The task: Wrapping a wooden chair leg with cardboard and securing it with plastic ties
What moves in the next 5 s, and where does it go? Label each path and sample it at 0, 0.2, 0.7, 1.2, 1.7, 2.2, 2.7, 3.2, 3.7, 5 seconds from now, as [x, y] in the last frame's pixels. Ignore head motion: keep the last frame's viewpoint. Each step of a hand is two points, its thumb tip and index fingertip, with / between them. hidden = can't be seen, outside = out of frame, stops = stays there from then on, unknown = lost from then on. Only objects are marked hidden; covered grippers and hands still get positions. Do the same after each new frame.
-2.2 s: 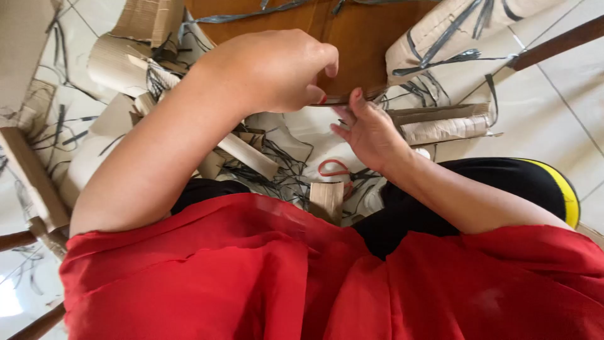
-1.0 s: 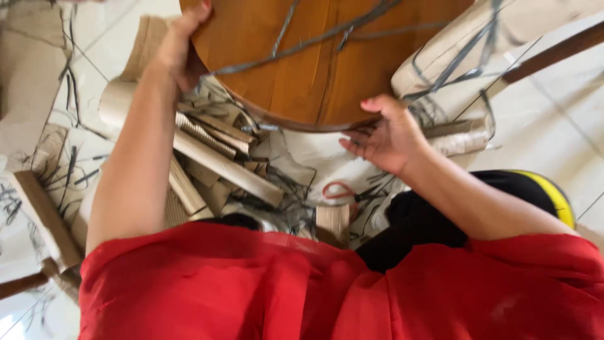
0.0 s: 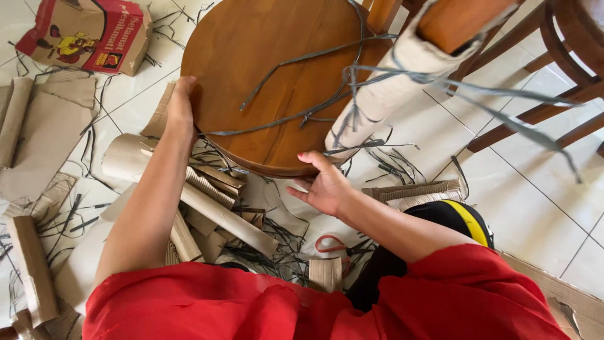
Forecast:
wooden chair with round seat: [293, 80] [287, 77] [291, 86] [275, 82] [289, 81] [302, 73] [296, 74] [327, 73] [333, 74] [305, 69]
left hand: [172, 77]/[189, 81] [191, 71]/[182, 75] [212, 141]/[185, 147] [236, 170]/[245, 185] [242, 167]/[252, 173] [238, 143]/[248, 154] [214, 120]/[224, 133] [213, 106]/[234, 115] [208, 82]/[241, 91] [241, 138]/[259, 141]
right hand: [300, 154]/[299, 160] [291, 152]/[292, 159] [374, 188]/[365, 187] [343, 116]/[341, 125] [344, 115]/[346, 128] [354, 110]/[357, 126] [337, 119]/[346, 137] [339, 136]/[336, 152] [323, 133]/[324, 150] [383, 104]/[390, 73]

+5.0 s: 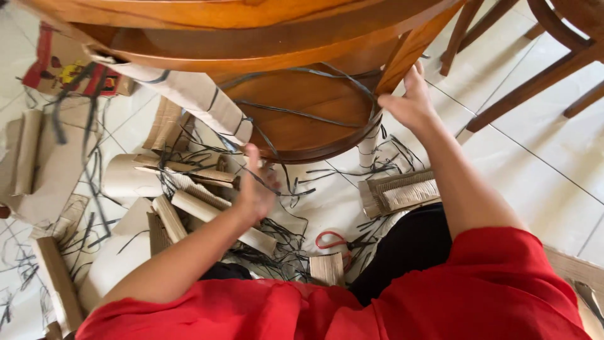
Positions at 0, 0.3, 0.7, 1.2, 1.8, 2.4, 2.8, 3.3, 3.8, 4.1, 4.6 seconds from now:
wooden chair with round seat: [297, 76] [285, 70] [283, 70] [302, 77] [309, 82] [300, 122] [282, 96] stops
pale cardboard wrapping sheet: [412, 195] [412, 195] [412, 195] [412, 195] [412, 195] [412, 195] [412, 195] [412, 195] [412, 195] [423, 140] [416, 184]
left hand: [244, 150]/[264, 150] [266, 150]/[252, 145] [240, 129]/[226, 135] [217, 120]/[221, 126] [205, 111]/[227, 119] [203, 124]/[213, 117] [250, 168]/[251, 158] [289, 209]/[289, 190] [286, 216]/[293, 200] [291, 221]/[295, 206] [299, 223]/[310, 180]
right hand: [385, 100]/[390, 66] [373, 88]/[386, 56] [354, 104]/[378, 77] [328, 133]/[365, 102] [314, 153]/[368, 119] [313, 152]/[341, 137] [390, 169]/[404, 163] [342, 232]/[346, 226] [355, 202]/[373, 193] [364, 205]/[377, 192] [333, 184]/[334, 181]

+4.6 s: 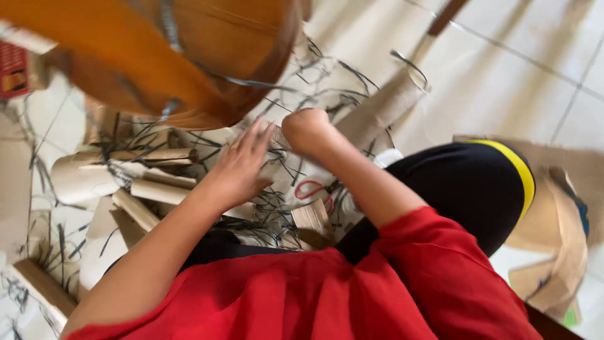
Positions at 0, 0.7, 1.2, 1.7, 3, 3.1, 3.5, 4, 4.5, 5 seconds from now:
pale cardboard wrapping sheet: [363, 123] [321, 144] outside [236, 5] [191, 61] [185, 62] [188, 61] [12, 148] hidden hidden
long grey plastic strip: [155, 91] [155, 91] [155, 91] [155, 91] [155, 91] [27, 122] [171, 132] [83, 88] outside outside
left hand: [269, 185]/[268, 133] [183, 156]/[170, 115] [194, 176]/[158, 171] [201, 104]/[192, 93] [211, 120]/[200, 121] [211, 103]/[203, 94] [217, 81]/[214, 71] [131, 93]/[118, 75] [228, 113]/[192, 11] [217, 66]/[197, 9]
right hand: [300, 129]/[301, 126] [301, 85]/[304, 58] outside outside [203, 50]/outside [210, 45]/outside outside [267, 79]/outside [252, 96]/outside [240, 120]/[172, 25]

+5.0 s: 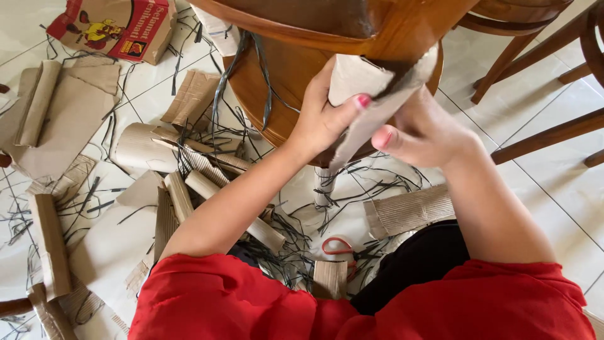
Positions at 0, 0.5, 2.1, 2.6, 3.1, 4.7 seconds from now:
pale cardboard wrapping sheet: [370, 102] [358, 100] [358, 104] [348, 116] stops
left hand: [364, 102]/[363, 65] [349, 95]/[345, 48] [325, 125]/[327, 111] [307, 151]/[305, 119] [310, 207]/[303, 184] unknown
right hand: [379, 138]/[362, 69] [373, 105]/[419, 48] [322, 121]/[387, 70] [405, 173]/[417, 177] [357, 203]/[355, 180] [440, 35]/[447, 34]

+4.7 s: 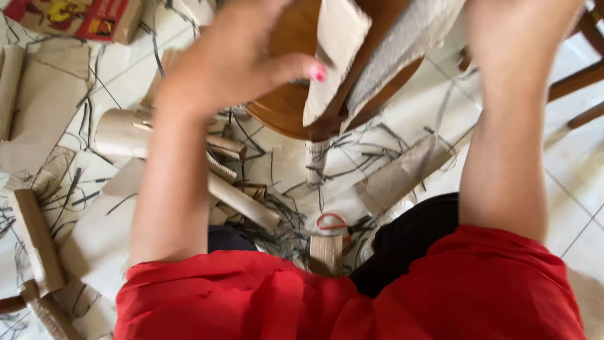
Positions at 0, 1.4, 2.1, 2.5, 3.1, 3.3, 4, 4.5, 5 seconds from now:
pale cardboard wrapping sheet: [373, 57] [336, 86] [338, 91] [339, 93] [336, 91] [337, 90] [332, 77] [340, 73] [331, 72]
dark plastic tie: hidden [259, 62] [262, 69] [277, 73] [270, 52] [269, 51] [272, 49] [269, 47] [276, 65]
right hand: [444, 1]/outside [343, 80]/[348, 11] [344, 86]/outside [351, 99]/outside [331, 75]/outside [325, 66]/outside [327, 67]/outside [354, 74]/[390, 2] [331, 77]/[338, 79]

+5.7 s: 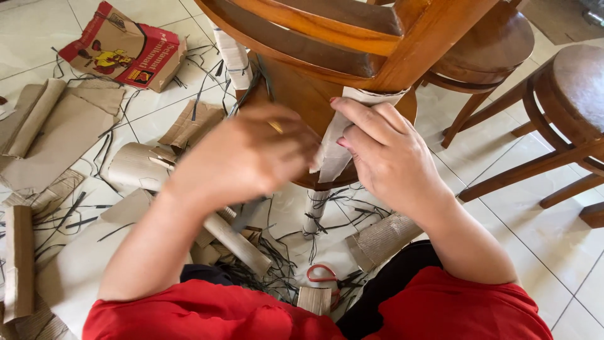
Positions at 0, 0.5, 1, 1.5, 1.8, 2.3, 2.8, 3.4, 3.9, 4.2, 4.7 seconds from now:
pale cardboard wrapping sheet: [342, 132] [346, 131] [343, 135] [367, 104] [368, 102] [352, 135] stops
dark plastic tie: [255, 203] [298, 152] [320, 149] [316, 155] [315, 146] [389, 134] [359, 133] [361, 130] [366, 131] [368, 128] [363, 134]
left hand: [311, 148]/[303, 153] [322, 136]/[332, 119] [350, 130]/[342, 127] [350, 141]/[362, 129] [354, 148]/[359, 135] [356, 135]/[359, 131] [352, 132]/[346, 132] [355, 138]/[342, 139] [360, 138]/[356, 143] [356, 139]/[349, 143] [352, 145]/[341, 145]
right hand: [348, 140]/[344, 137] [346, 142]/[345, 142] [348, 141]/[350, 144] [320, 162]/[323, 159] [320, 170]/[333, 156] [385, 134]/[381, 134] [384, 156]/[380, 153] [368, 127]/[380, 131] [374, 129]/[385, 121] [383, 130]/[387, 119] [375, 126]/[381, 120]

